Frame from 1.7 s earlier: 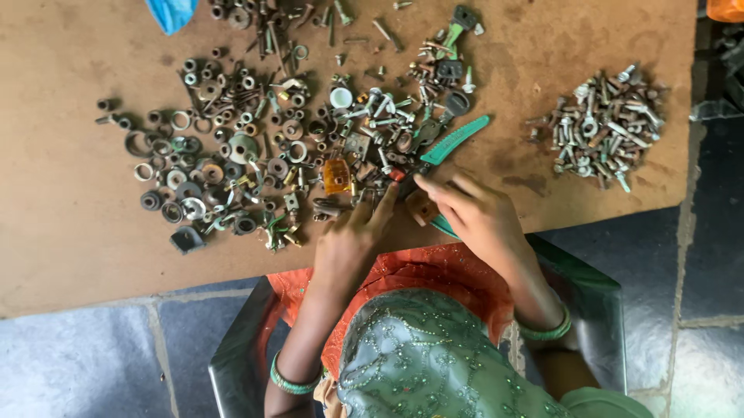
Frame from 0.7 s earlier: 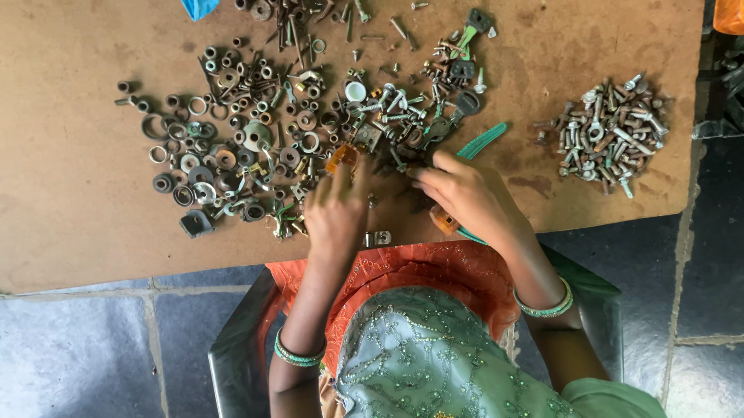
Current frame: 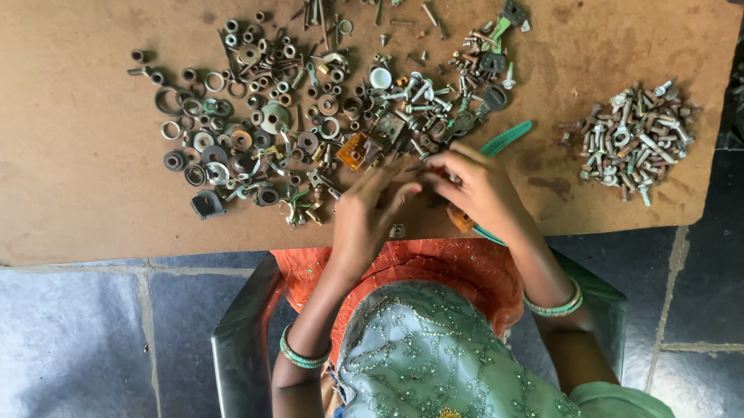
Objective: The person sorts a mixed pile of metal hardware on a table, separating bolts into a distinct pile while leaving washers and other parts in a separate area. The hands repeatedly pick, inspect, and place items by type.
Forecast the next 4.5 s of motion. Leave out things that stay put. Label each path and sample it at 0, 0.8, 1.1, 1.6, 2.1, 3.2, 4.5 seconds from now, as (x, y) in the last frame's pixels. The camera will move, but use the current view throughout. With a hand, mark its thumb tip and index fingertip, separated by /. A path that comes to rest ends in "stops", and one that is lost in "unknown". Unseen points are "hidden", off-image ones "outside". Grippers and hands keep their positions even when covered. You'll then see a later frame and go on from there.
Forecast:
left hand: (410, 194)/(404, 163) (408, 180)/(410, 162) (384, 167)/(393, 142) (377, 160)/(376, 143) (385, 173)/(396, 147) (389, 177)/(394, 153) (353, 97)/(357, 135)
right hand: (429, 182)/(429, 170) (487, 157)/(476, 159) (464, 172)/(458, 166) (499, 162)/(487, 156) (500, 161)/(492, 151) (441, 147)/(442, 127) (485, 113)/(478, 95)

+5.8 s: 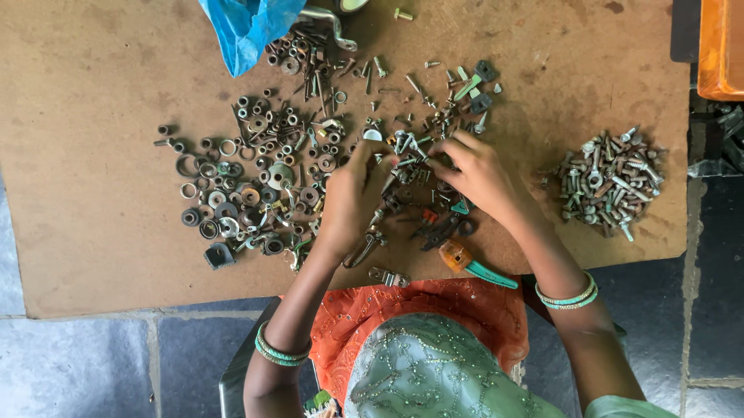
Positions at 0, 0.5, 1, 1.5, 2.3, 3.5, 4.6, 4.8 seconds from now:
left hand: (390, 163)/(385, 157) (381, 187)/(384, 172) (303, 207)/(307, 186) (181, 286)/(187, 267) (217, 264)/(213, 245) (194, 259)/(190, 233) (510, 189)/(543, 181) (568, 181)/(594, 177)
right hand: (431, 166)/(434, 153) (435, 168)/(427, 150) (437, 132)/(415, 106) (369, 124)/(355, 107) (302, 190)/(288, 171) (458, 34)/(445, 27) (595, 224)/(594, 209) (621, 218)/(620, 186)

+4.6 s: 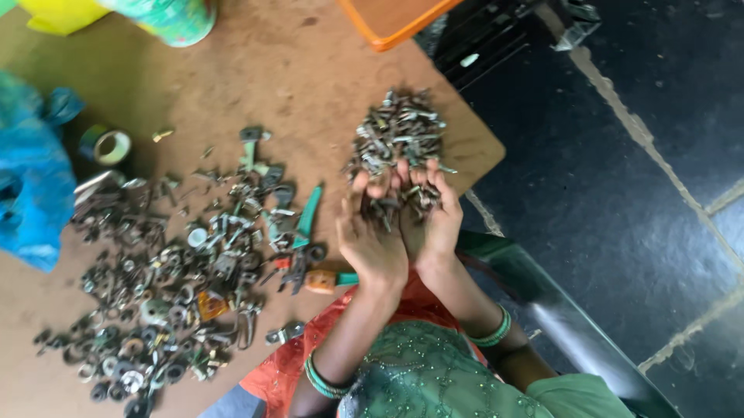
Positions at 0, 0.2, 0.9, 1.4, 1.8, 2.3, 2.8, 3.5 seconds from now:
bunch of rusty and silver bolts: (398, 157) (412, 155) (417, 146) (389, 145) (393, 151) stops
left hand: (342, 209)/(366, 183) (380, 169)/(403, 149) (373, 126)/(401, 122) (397, 184)/(416, 144) (282, 324)/(263, 309) (297, 297)/(283, 275) (308, 304)/(300, 284) (303, 308)/(299, 272)
right hand: (444, 177)/(434, 167) (461, 157)/(443, 132) (466, 120)/(451, 100) (442, 132)/(430, 121) (362, 204)/(350, 206) (312, 257)/(292, 231) (315, 257)/(308, 241) (316, 225)/(303, 209)

